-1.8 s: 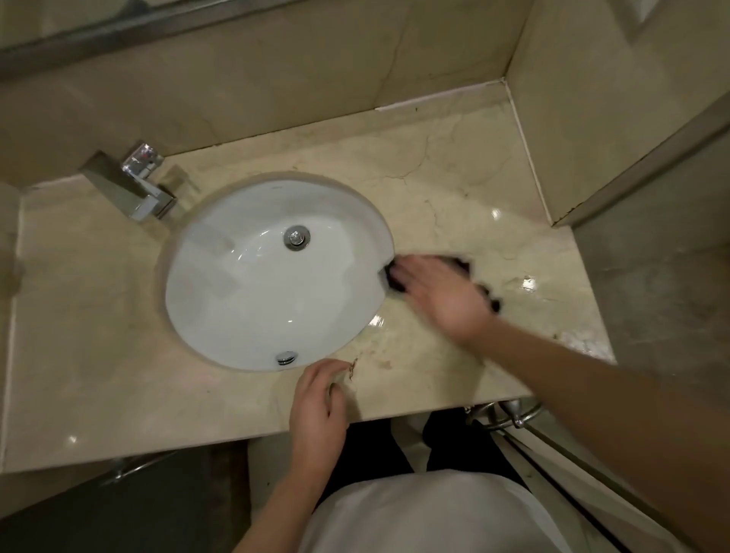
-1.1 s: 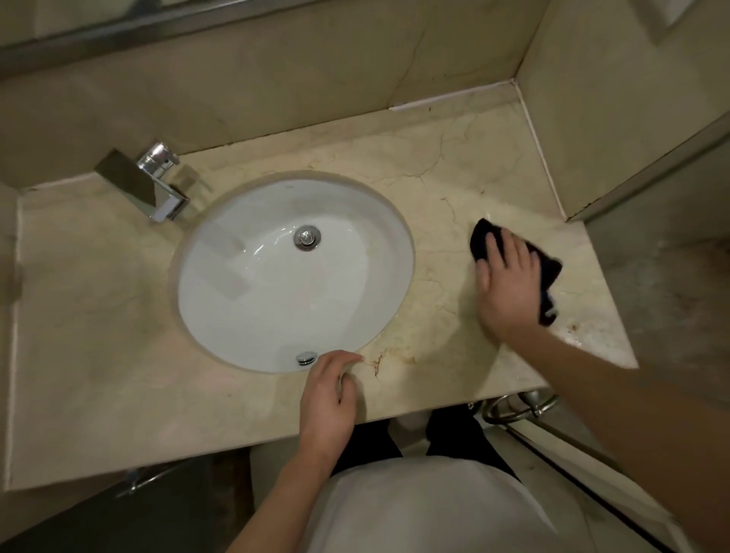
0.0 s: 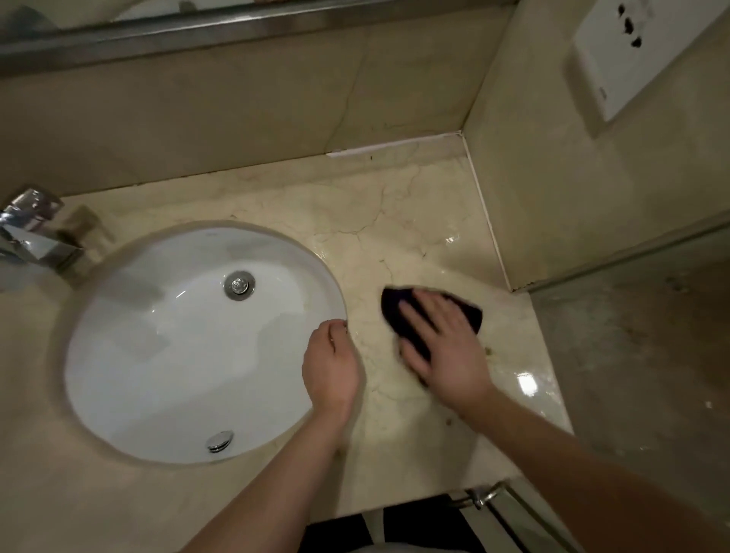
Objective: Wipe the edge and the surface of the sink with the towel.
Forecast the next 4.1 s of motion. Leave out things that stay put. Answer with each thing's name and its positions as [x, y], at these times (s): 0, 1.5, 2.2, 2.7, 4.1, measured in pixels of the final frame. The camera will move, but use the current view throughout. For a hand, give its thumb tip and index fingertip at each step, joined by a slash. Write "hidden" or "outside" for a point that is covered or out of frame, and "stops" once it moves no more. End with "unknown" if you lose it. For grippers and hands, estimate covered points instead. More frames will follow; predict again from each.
dark navy towel: [428, 322] [307, 204] [372, 186] [409, 176] [301, 187]
left hand: [332, 330]/[348, 328] [331, 325]/[347, 337] [321, 313]/[349, 331] [354, 315]/[366, 330] [80, 362]/[58, 349]
right hand: [404, 338]/[405, 304] [286, 220]/[295, 192] [347, 188]/[368, 168] [389, 178]/[400, 154] [276, 186]/[297, 167]

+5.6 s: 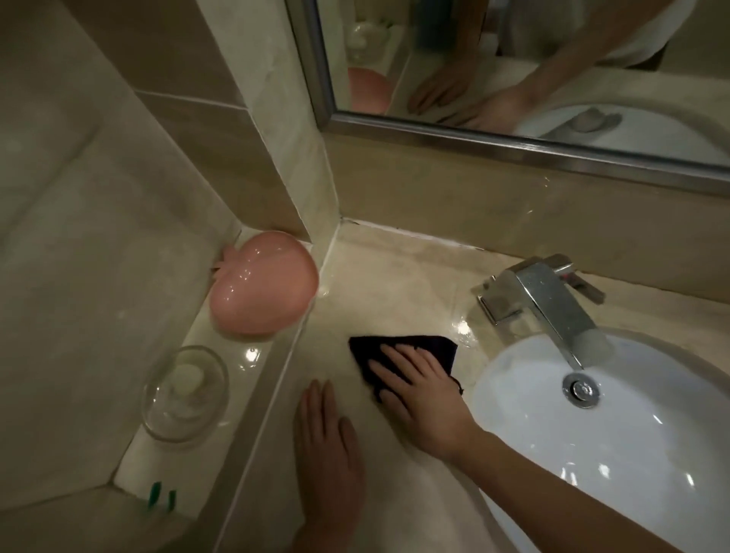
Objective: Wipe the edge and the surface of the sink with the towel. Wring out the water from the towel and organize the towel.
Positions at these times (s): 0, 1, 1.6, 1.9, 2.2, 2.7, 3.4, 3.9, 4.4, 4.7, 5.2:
dark navy towel: [405, 363] [430, 266] [436, 282] [440, 285] [423, 347] [369, 314] [407, 307] [339, 462] [451, 525] outside outside
left hand: [341, 418]/[328, 388] [334, 416]/[329, 389] [336, 417]/[333, 389] [337, 417]/[332, 387] [336, 417]/[329, 387] [333, 418]/[326, 388] [341, 418]/[332, 385] [303, 487]/[303, 444] outside outside/[380, 551] outside
right hand: [382, 389]/[373, 366] [406, 272]/[418, 253] [411, 290]/[423, 265] [413, 288]/[429, 264] [395, 356]/[411, 324] [347, 328]/[353, 299] [379, 313]/[390, 287] [307, 516]/[305, 459] [401, 535]/[424, 493] outside/[447, 546] outside

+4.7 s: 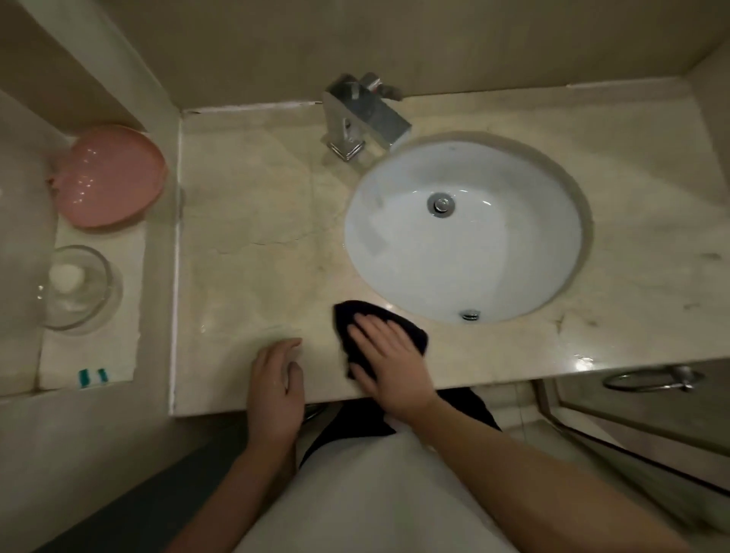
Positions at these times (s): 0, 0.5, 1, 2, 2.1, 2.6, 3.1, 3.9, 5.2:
dark navy towel: [374, 337] [533, 285] [573, 232] [592, 204] [566, 203] [537, 212] [605, 215] [524, 211] hidden
left hand: [290, 365]/[300, 345] [476, 303]/[477, 303] [560, 186]/[576, 205] [577, 161]/[602, 167] [554, 174]/[567, 185] [511, 175]/[530, 189] [533, 188]/[632, 156] [491, 200]/[530, 186] unknown
right hand: [353, 362]/[353, 326] [523, 273]/[522, 266] [571, 269]/[571, 192] [597, 135]/[585, 181] [593, 128]/[577, 181] [570, 133]/[562, 178] [600, 132]/[596, 201] [509, 184]/[512, 198] unknown

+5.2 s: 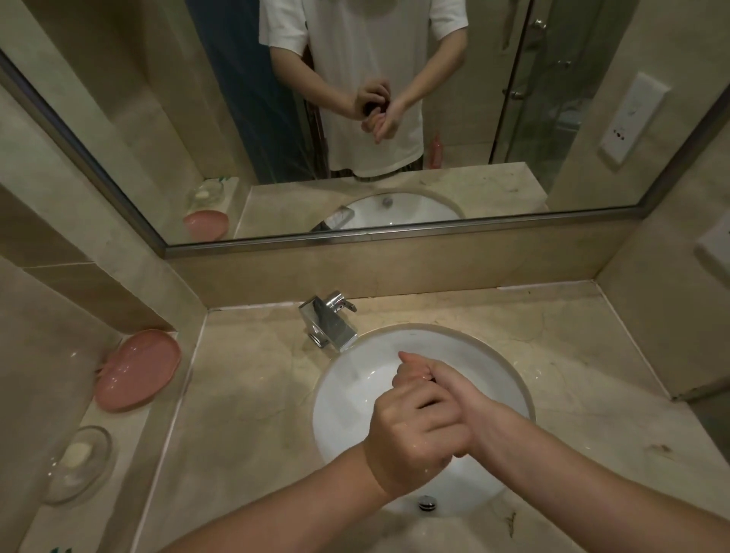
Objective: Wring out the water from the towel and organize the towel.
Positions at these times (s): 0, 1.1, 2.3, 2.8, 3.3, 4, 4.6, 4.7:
dark navy towel: hidden [411, 398] hidden [433, 427] [440, 393] [399, 414] [384, 469] [372, 482]

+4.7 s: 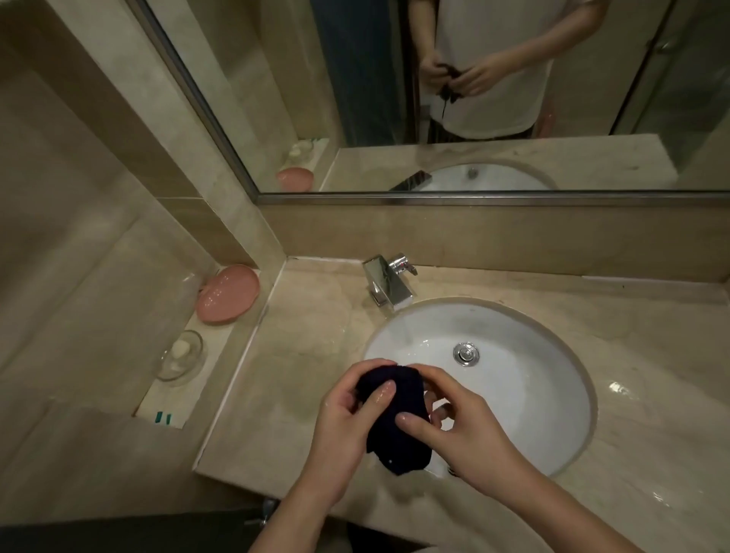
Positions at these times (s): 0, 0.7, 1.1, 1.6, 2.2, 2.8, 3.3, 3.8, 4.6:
dark navy towel: [396, 417] [273, 423] [279, 431] [306, 414] [324, 340] [299, 401] [308, 294] [263, 440] [280, 438]
left hand: [393, 387]/[393, 366] [262, 398]/[264, 388] [274, 418]/[282, 425] [276, 391]/[276, 370] [259, 397]/[258, 384] [256, 390]/[258, 379] [262, 398]/[261, 379] [236, 435]/[242, 414] [259, 440]/[263, 415]
right hand: [398, 415]/[398, 372] [292, 412]/[294, 393] [303, 428]/[299, 393] [343, 407]/[347, 378] [307, 343]/[308, 318] [276, 427]/[268, 397] [282, 301]/[293, 281] [232, 473]/[242, 442] [247, 471]/[262, 432]

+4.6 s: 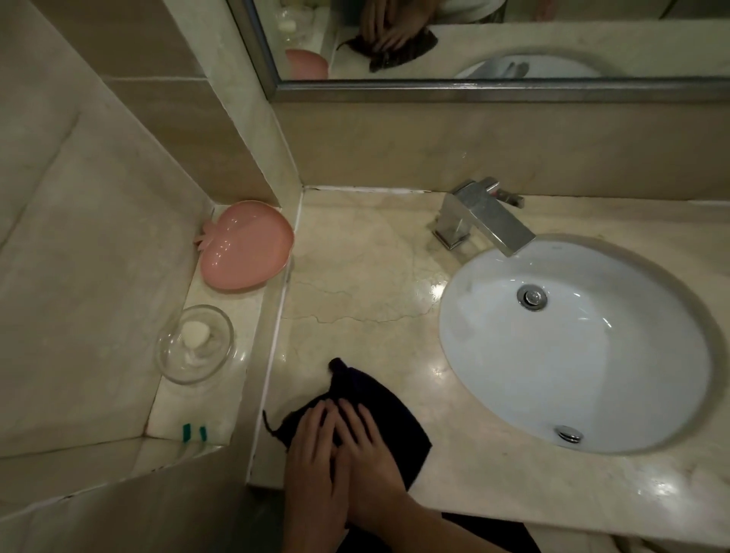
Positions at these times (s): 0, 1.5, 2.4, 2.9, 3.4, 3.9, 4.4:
dark navy towel: [359, 430] outside outside outside outside outside outside
left hand: [342, 442]/[332, 405] [726, 488]/[711, 433] outside/[716, 422] outside/[708, 412] [729, 441]/[699, 416] [720, 423]/[701, 405] [712, 338]/[710, 330]
right hand: [322, 474]/[325, 421] [705, 498]/[694, 444] outside outside outside [720, 463]/[706, 414] outside

